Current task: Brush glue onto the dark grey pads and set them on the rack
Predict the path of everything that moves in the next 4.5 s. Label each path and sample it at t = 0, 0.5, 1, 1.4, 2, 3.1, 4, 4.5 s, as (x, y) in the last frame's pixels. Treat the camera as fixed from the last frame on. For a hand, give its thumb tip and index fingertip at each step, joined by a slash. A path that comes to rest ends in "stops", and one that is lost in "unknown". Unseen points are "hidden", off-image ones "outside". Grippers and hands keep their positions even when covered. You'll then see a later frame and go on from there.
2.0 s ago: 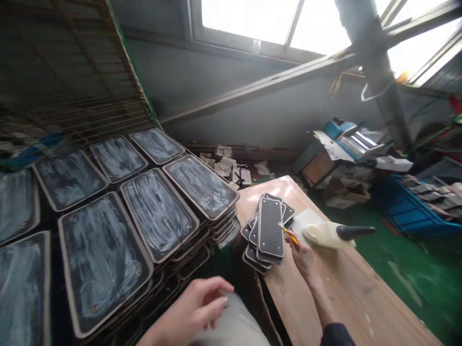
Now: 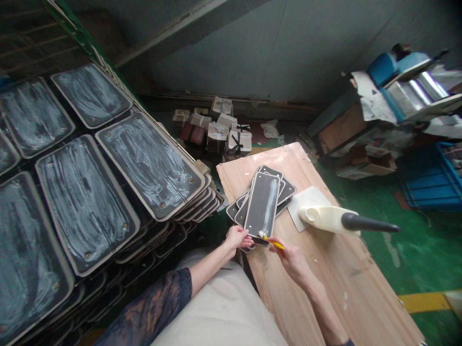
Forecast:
yellow-handled glue brush: (274, 242) (270, 199) (265, 191) (260, 233) (278, 182) (269, 208) (281, 216) (278, 233)
right hand: (274, 246)/(268, 242) (272, 198)/(269, 197) (264, 193)/(261, 191) (264, 236)/(259, 235) (278, 183)/(274, 183) (269, 213)/(266, 210) (284, 219)/(281, 216) (279, 233)/(277, 233)

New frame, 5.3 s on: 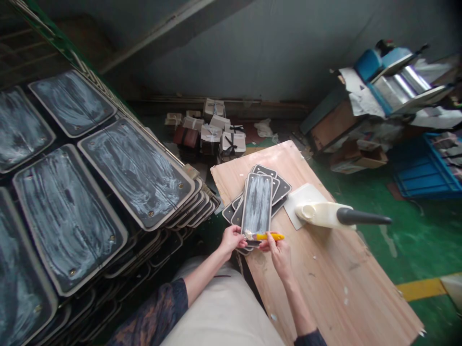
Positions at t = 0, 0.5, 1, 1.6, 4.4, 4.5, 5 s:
yellow-handled glue brush: (265, 236) (268, 197) (266, 178) (283, 186) hidden hidden hidden
right hand: (270, 232)/(266, 235) (271, 198)/(268, 197) (270, 178)/(264, 178) (283, 187)/(277, 186) unknown

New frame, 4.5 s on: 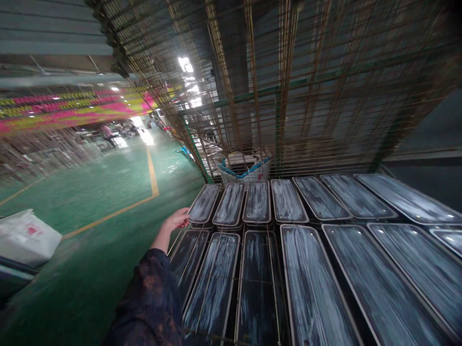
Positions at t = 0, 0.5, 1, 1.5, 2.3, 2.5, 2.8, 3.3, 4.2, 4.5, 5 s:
dark grey rectangular pad: (204, 204) (218, 207) hidden hidden hidden hidden hidden hidden hidden hidden hidden

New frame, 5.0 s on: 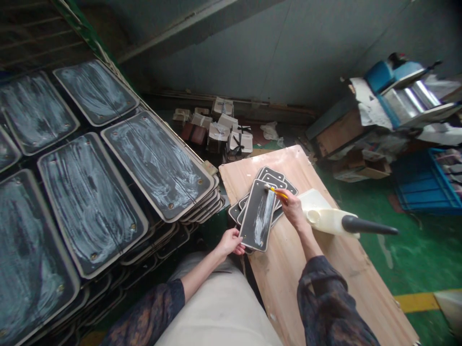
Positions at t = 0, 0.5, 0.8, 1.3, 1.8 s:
yellow-handled glue brush: (278, 193) (267, 201) (263, 191) (257, 246) (276, 191)
right hand: (279, 194)/(275, 191) (270, 205)/(266, 203) (264, 193)/(260, 191) (260, 249)/(255, 247) (277, 192)/(273, 188)

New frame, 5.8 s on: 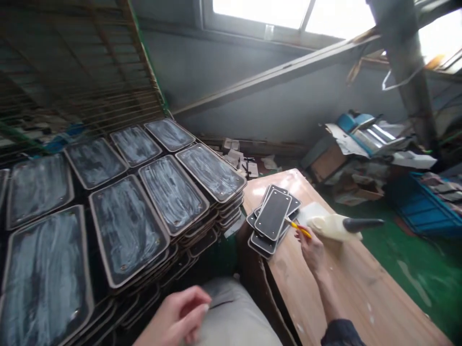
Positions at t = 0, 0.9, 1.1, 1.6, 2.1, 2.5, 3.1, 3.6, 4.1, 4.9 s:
yellow-handled glue brush: (300, 228) (291, 214) (286, 229) (295, 193) (279, 221) (282, 204) (282, 192) (279, 198) (282, 214) (286, 207)
dark grey rectangular pad: (273, 213) (278, 209) (278, 207) (277, 205) (276, 203) stops
left hand: (223, 292)/(223, 292) (262, 226)/(259, 228) stops
right hand: (300, 231)/(298, 226) (293, 215)/(288, 213) (288, 231)/(283, 230) (295, 194)/(292, 194) (282, 222)/(278, 223) (284, 205)/(282, 207) (286, 189)/(284, 192) (281, 201)/(276, 200) (285, 214)/(283, 215) (289, 210)/(285, 208)

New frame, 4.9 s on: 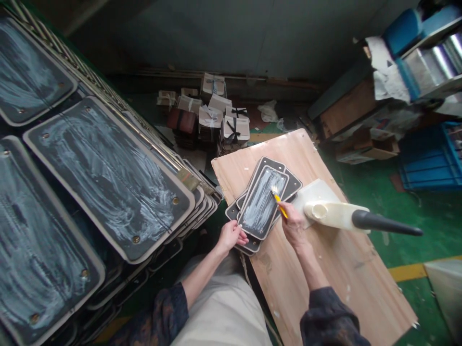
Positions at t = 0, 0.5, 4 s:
yellow-handled glue brush: (280, 204) (263, 247) hidden
right hand: (283, 210)/(278, 204) (265, 254)/(262, 246) unknown

